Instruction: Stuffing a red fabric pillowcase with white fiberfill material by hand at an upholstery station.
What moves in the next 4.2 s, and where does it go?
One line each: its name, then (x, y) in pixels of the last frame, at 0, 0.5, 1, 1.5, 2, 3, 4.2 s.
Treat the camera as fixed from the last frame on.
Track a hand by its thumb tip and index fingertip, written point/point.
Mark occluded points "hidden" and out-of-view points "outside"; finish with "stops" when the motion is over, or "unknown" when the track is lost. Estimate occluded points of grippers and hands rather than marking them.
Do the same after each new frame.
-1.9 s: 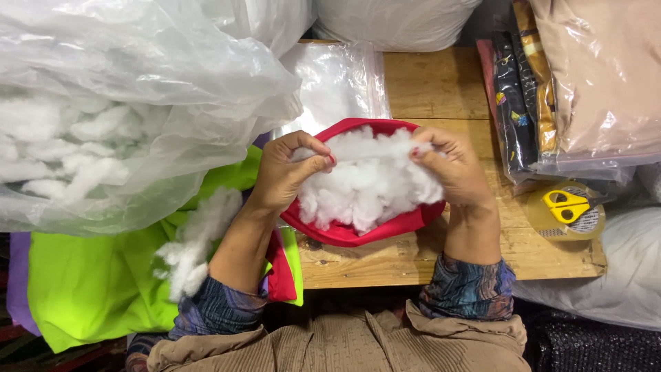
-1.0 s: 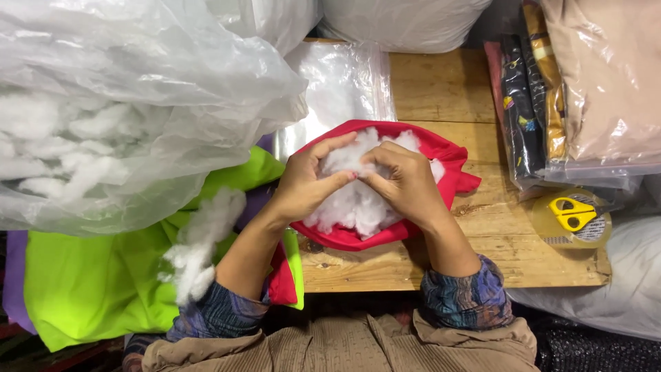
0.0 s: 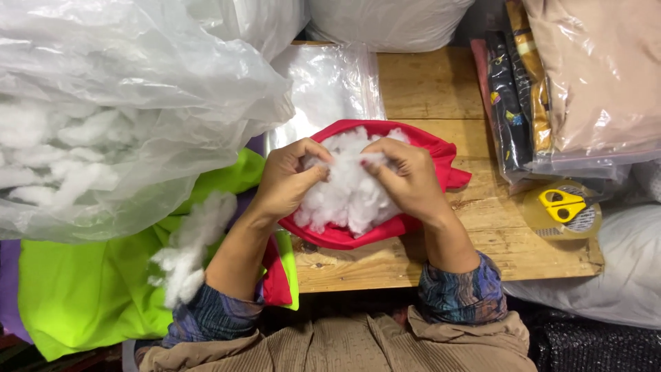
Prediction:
white fiberfill clump: (349, 180) (352, 180) (362, 180) (363, 184) (359, 175) (357, 185) (380, 179)
left hand: (327, 172)/(329, 158) (321, 147)/(320, 130) (331, 164)/(330, 156) (348, 189)/(354, 180) (338, 197)/(343, 185) (325, 167)/(322, 170) (369, 194)/(357, 176)
right hand: (364, 163)/(360, 160) (380, 156)/(380, 160) (402, 147)/(400, 150) (372, 175)/(365, 162) (376, 217)/(360, 204) (452, 181)/(444, 176) (403, 135)/(390, 117)

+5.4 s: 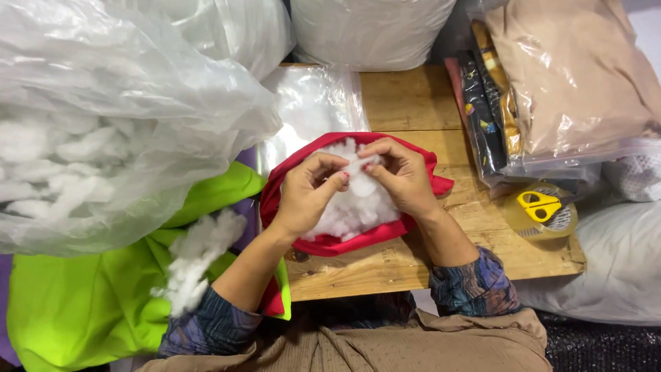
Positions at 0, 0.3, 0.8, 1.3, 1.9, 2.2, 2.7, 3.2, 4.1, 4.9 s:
white fiberfill clump: (356, 188) (357, 187) (353, 186) (353, 190) (348, 187) (351, 190) (346, 190) (359, 189) (361, 192) (373, 180)
left hand: (346, 172)/(347, 161) (334, 169)/(335, 159) (349, 187)/(335, 146) (337, 182)/(331, 142) (356, 210)/(353, 164) (343, 185)/(346, 173) (315, 169)/(315, 155) (339, 197)/(345, 186) (326, 213)/(338, 188) (328, 202)/(337, 183)
right hand: (362, 166)/(361, 151) (388, 155)/(389, 146) (362, 173)/(372, 168) (371, 176)/(378, 144) (356, 183)/(362, 177) (361, 186)/(366, 185) (442, 160)/(440, 160) (384, 177)/(388, 167) (396, 159)/(387, 150) (416, 140)/(421, 132)

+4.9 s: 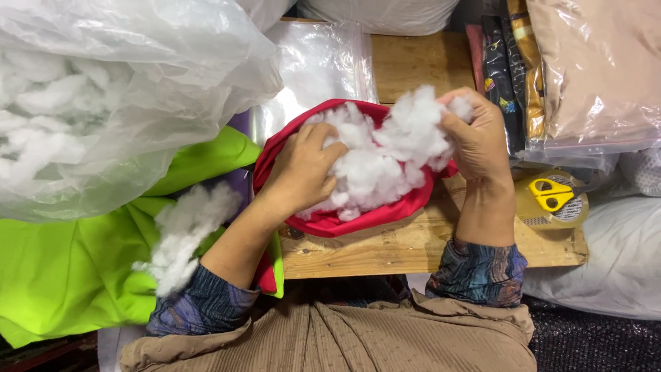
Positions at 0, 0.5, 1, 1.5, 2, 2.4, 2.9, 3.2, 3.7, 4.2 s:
white fiberfill clump: (380, 155) (359, 164) (358, 161) (360, 160) (358, 160) (358, 164) (359, 163) (355, 164) (357, 162) (362, 164)
left hand: (329, 176)/(340, 156) (359, 170)/(366, 128) (341, 147)/(337, 124) (316, 122)/(324, 126) (336, 158)/(347, 144) (342, 153)/(338, 156) (320, 144)/(304, 146) (340, 153)/(340, 134) (371, 188)/(367, 131) (339, 141)/(337, 133)
right hand: (433, 112)/(439, 103) (367, 157)/(364, 151) (379, 167)/(385, 114) (448, 127)/(448, 115) (371, 175)/(369, 129) (377, 159)/(377, 152) (439, 134)/(448, 125) (362, 182)/(367, 137) (362, 159)/(368, 157) (426, 137)/(420, 134)

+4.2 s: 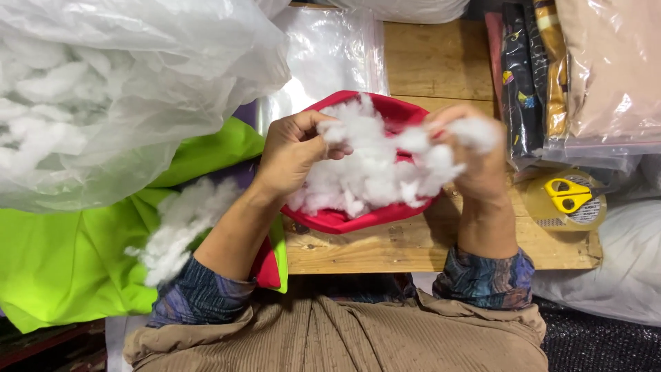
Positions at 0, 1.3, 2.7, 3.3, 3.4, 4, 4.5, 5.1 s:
white fiberfill clump: (370, 160) (375, 158) (378, 156) (356, 149) (356, 147) (360, 151) (364, 148) (368, 147)
left hand: (346, 135)/(344, 127) (347, 162)/(352, 146) (355, 154)/(346, 156) (333, 205)/(332, 181) (341, 193)/(336, 184) (354, 156)/(354, 164) (352, 146)/(355, 149) (316, 112)/(320, 95)
right hand: (438, 134)/(431, 129) (421, 124)/(419, 126) (415, 156)/(423, 149) (380, 150)/(383, 141) (378, 150)/(383, 141) (362, 177)/(362, 137) (375, 154)/(379, 144) (440, 126)/(455, 117)

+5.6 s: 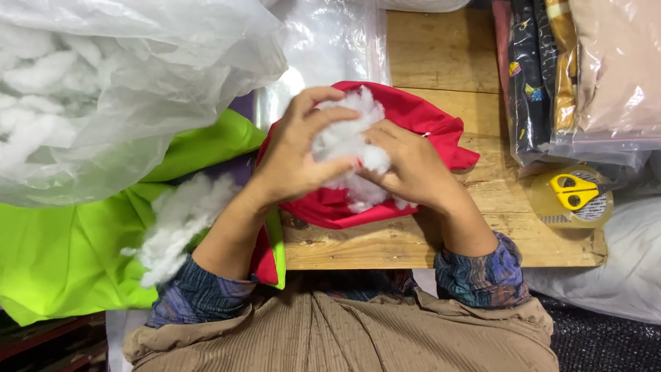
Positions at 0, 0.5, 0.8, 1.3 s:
white fiberfill clump: (351, 145) (378, 145) (380, 151) (368, 151)
left hand: (358, 162)/(358, 115) (327, 145)/(333, 126) (337, 185)/(352, 162) (386, 203)/(377, 131)
right hand: (353, 169)/(361, 146) (440, 115)/(442, 101) (409, 147)/(391, 120) (374, 156)/(383, 123)

